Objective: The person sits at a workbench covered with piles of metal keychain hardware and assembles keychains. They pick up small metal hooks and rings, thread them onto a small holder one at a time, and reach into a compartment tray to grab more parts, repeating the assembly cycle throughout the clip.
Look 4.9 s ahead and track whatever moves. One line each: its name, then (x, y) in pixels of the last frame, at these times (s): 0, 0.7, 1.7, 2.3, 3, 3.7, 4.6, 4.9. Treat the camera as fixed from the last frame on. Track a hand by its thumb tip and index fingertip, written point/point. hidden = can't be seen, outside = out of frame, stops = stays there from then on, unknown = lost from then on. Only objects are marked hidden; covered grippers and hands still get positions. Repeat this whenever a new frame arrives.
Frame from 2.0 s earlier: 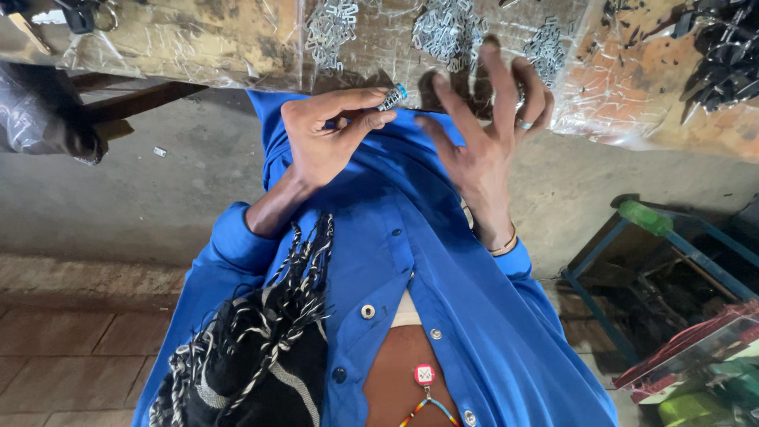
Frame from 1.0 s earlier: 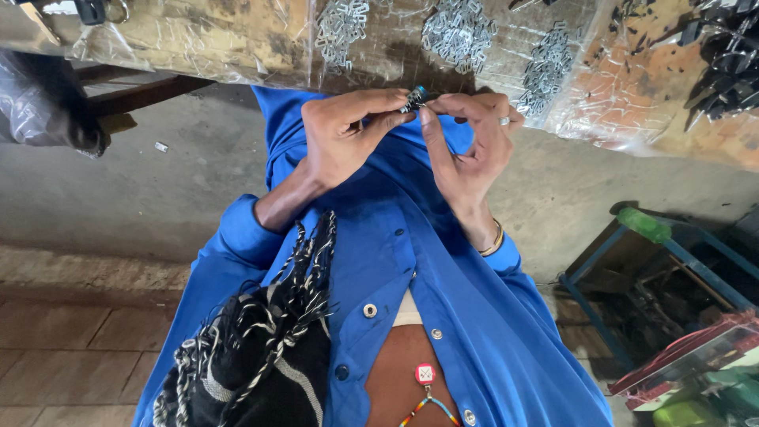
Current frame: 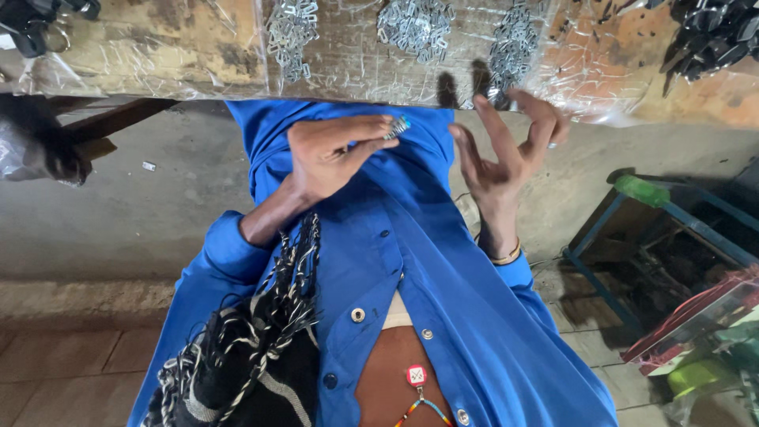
small metal lock cylinder with blue cap: (397, 127) (367, 91) (326, 85) (363, 94) (362, 95) (363, 91) (382, 122) (377, 105)
left hand: (384, 139)/(381, 127) (360, 111)/(351, 91) (315, 106)/(307, 92) (343, 118)/(347, 105) (343, 110)/(346, 97) (355, 110)/(346, 92) (381, 130)/(379, 112) (373, 113)/(371, 90)
right hand: (453, 131)/(468, 117) (387, 109)/(393, 105) (370, 103)/(382, 88) (364, 112)/(374, 105) (409, 107)/(430, 70) (377, 113)/(372, 94) outside (505, 2)/outside

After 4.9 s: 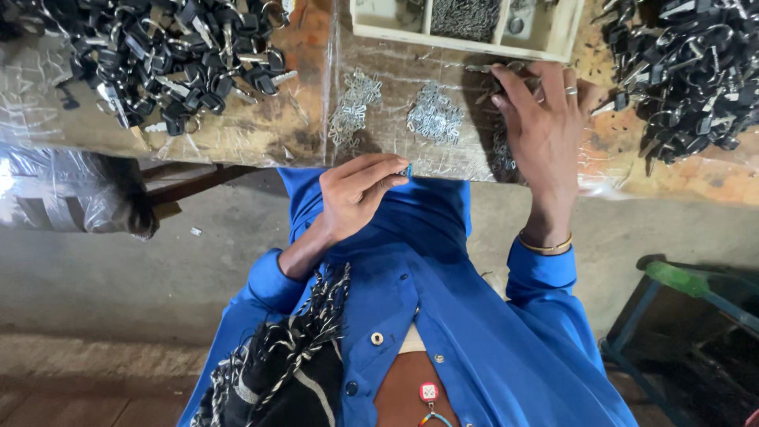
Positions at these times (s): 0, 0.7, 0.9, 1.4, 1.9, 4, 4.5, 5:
small metal lock cylinder with blue cap: (404, 172) (407, 166) (410, 162) (407, 161) (460, 244) hidden hidden hidden
black-headed key on a ring: (500, 71) (557, 94) (579, 183) (452, 162) hidden (509, 79) stops
left hand: (401, 178)/(401, 160) (402, 171)/(403, 154) (401, 167)/(406, 152) (398, 165)/(400, 147) (414, 204)/(414, 172) unknown
right hand: (502, 104)/(499, 76) (544, 98)/(553, 95) (596, 151)/(593, 141) (438, 165)/(447, 146) (507, 230)/(488, 235) (507, 77)/(514, 59) unknown

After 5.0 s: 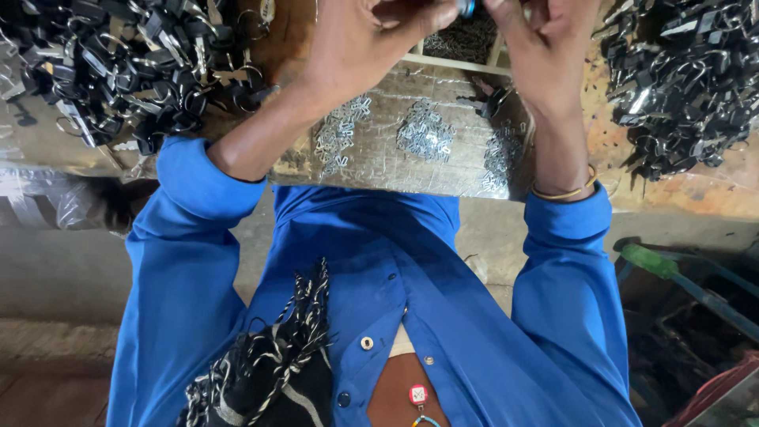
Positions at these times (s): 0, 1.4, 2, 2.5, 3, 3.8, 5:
small metal lock cylinder with blue cap: (465, 7) (455, 7) (456, 6) outside (450, 11) (458, 8) (458, 3)

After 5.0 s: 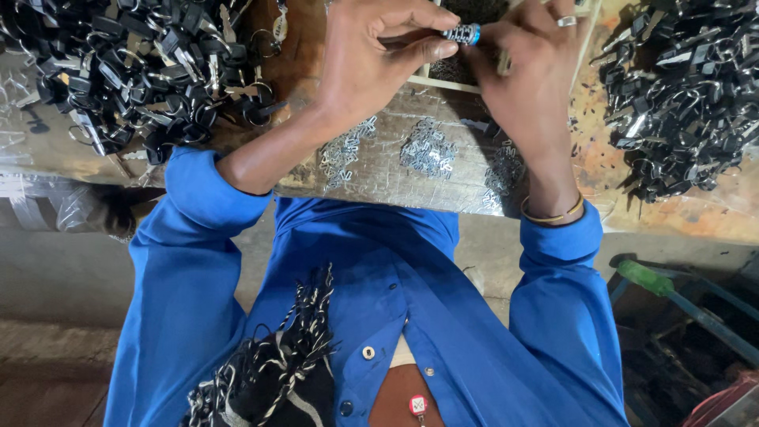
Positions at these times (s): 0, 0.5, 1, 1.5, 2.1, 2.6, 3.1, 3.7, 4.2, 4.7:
small metal lock cylinder with blue cap: (463, 34) (464, 41) (460, 44) (456, 50) (461, 47) (460, 45) (458, 43) (455, 43) (462, 39) (455, 48)
left hand: (446, 45)/(445, 22) (453, 47)/(452, 23) (455, 55)/(452, 37) (452, 56)/(447, 42) (452, 55)/(451, 40) (450, 58)/(446, 43) stops
right hand: (479, 46)/(484, 38) (482, 28)/(485, 31) (475, 33)/(480, 28) (473, 43)/(477, 37) (478, 44)/(481, 38) (475, 44)/(480, 33) (476, 52)/(471, 42) (467, 48)/(469, 38) (470, 55)/(466, 44) (466, 46)/(464, 33)

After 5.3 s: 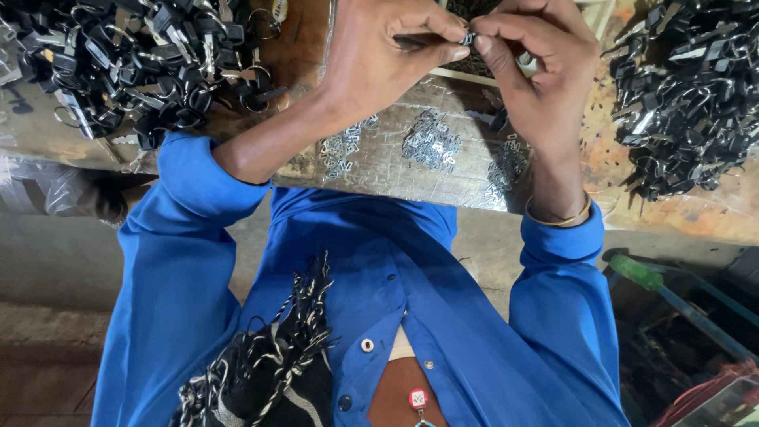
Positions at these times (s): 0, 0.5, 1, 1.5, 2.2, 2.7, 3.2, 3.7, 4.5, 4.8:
small metal lock cylinder with blue cap: (467, 38) (468, 47) (473, 43) (473, 42) (477, 43) (472, 41) hidden hidden (394, 204) (398, 198)
right hand: (479, 37)/(485, 21) (483, 45)/(485, 27) (492, 34)/(495, 31) (492, 40)/(495, 32) (500, 38)/(498, 34) (492, 40)/(489, 32) (535, 90)/(548, 84) (476, 179)/(497, 172) (442, 215)/(443, 215) (423, 211)/(427, 207)

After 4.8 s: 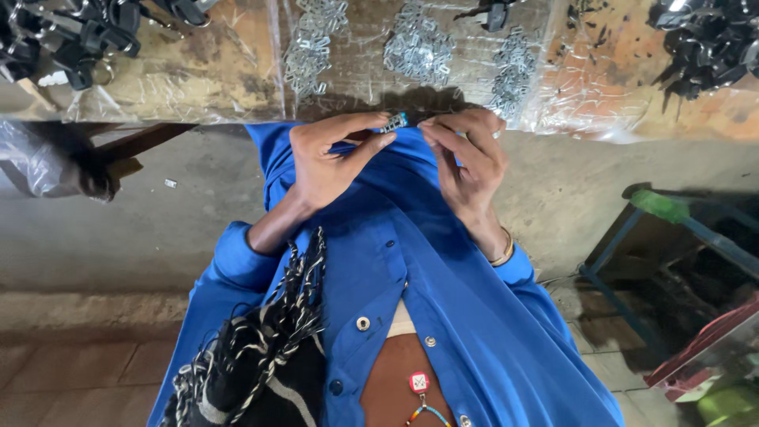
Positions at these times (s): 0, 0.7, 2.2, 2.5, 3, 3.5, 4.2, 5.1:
small metal lock cylinder with blue cap: (394, 122) (394, 119) (382, 120) (378, 117) (384, 114) (301, 107) (381, 115) (385, 117)
left hand: (387, 138)/(380, 118) (385, 137)/(381, 120) (377, 136)/(368, 120) (375, 134)/(365, 116) (367, 133)/(368, 117) (298, 124)/(286, 114) (373, 132)/(368, 115) (378, 134)/(368, 116)
right hand: (426, 134)/(430, 125) (413, 133)/(415, 111) (421, 131)/(433, 120) (412, 138)/(413, 130) (387, 125)/(395, 107) (347, 129)/(338, 107) (389, 124)/(403, 116) (419, 143)/(424, 139)

